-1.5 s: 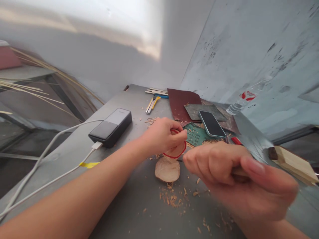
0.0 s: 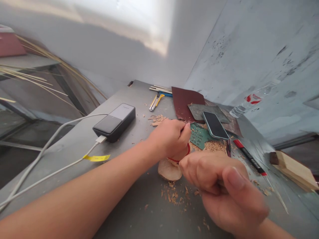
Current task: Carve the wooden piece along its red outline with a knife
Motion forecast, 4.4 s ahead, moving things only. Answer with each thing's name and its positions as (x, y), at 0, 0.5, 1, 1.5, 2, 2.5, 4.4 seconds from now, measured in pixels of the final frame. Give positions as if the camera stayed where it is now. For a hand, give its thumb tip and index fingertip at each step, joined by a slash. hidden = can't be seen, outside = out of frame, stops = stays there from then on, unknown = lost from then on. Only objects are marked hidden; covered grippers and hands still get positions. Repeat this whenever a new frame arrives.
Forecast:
carving knife with wooden handle: (219, 182) (229, 171) (236, 162) (228, 162) (228, 161) (217, 164) (211, 161)
left hand: (191, 126)/(179, 138) (191, 125)/(181, 141) (189, 126)/(179, 138) (187, 128)/(177, 138) (184, 127)/(178, 140) stops
right hand: (231, 162)/(222, 192) (218, 154)/(217, 183) (241, 136)/(235, 171) (233, 141)/(226, 171) (235, 140)/(226, 170) (219, 143)/(217, 174) (209, 139)/(210, 172)

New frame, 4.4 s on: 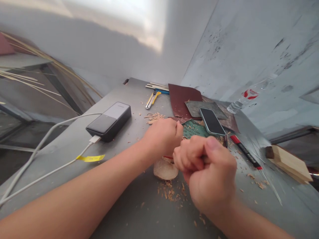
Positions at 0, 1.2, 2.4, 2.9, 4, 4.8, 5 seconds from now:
carving knife with wooden handle: (203, 158) (215, 153) (222, 155) hidden hidden (163, 161) (160, 164)
left hand: (179, 123)/(176, 138) (180, 124)/(177, 137) (182, 122)/(173, 135) (186, 124)/(169, 132) (188, 126)/(182, 139) (186, 126)/(182, 138) (185, 125)/(179, 141)
right hand: (200, 136)/(203, 168) (225, 135)/(222, 165) (222, 126)/(227, 165) (191, 143)/(192, 182) (197, 144)/(201, 187) (208, 137)/(209, 182) (206, 132)/(204, 177)

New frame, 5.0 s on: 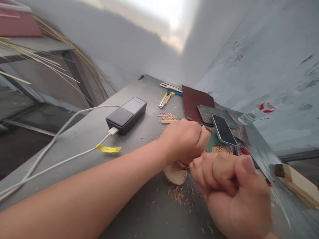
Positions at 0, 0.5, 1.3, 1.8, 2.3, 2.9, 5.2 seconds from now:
wooden piece with red outline: (178, 167) (181, 160) stops
carving knife with wooden handle: (187, 169) (191, 164) (196, 156) (197, 164) (203, 166) (198, 160) hidden
left hand: (203, 131)/(194, 146) (200, 125)/(188, 138) (203, 122)/(192, 139) (202, 120)/(192, 136) (202, 122)/(192, 137) stops
right hand: (255, 146)/(234, 190) (237, 188)/(226, 222) (263, 144)/(243, 182) (293, 160)/(257, 203) (310, 156)/(263, 202) (288, 141)/(260, 191) unknown

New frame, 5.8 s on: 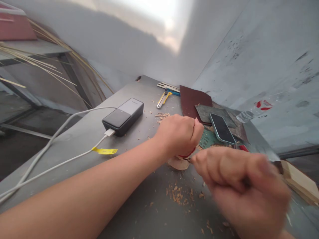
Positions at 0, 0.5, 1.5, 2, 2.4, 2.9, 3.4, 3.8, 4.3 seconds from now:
carving knife with wooden handle: (190, 160) (193, 162) (194, 164) (189, 164) (193, 164) (194, 165) (191, 164) (191, 162) (191, 165)
left hand: (197, 121)/(189, 135) (198, 121)/(190, 136) (201, 123)/(189, 142) (201, 124)/(188, 140) (202, 125)/(187, 137) (202, 125)/(187, 138) (201, 129)/(184, 134) (199, 123)/(185, 137) (196, 120)/(186, 140)
right hand: (251, 142)/(239, 186) (271, 147)/(244, 189) (273, 151)/(244, 191) (255, 158)/(241, 195) (253, 154)/(245, 193) (259, 155)/(246, 196) (236, 157)/(235, 184) (240, 158)/(237, 186) (247, 154)/(238, 190)

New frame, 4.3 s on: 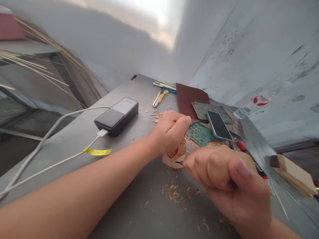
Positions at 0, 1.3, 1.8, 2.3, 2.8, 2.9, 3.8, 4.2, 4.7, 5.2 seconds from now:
carving knife with wooden handle: (181, 163) hidden (179, 164) (174, 163) (177, 163) stops

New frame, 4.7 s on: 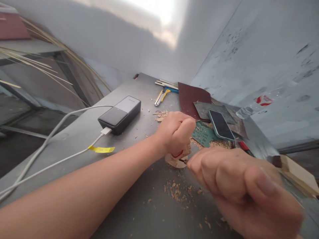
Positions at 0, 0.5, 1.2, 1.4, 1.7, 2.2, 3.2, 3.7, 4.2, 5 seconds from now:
left hand: (192, 122)/(182, 135) (192, 121)/(182, 135) (192, 122)/(181, 134) (193, 122)/(182, 134) (193, 123)/(182, 134) (193, 123)/(182, 135) (191, 120)/(182, 133) (191, 121)/(182, 133) (190, 118)/(182, 131) (198, 117)/(187, 134)

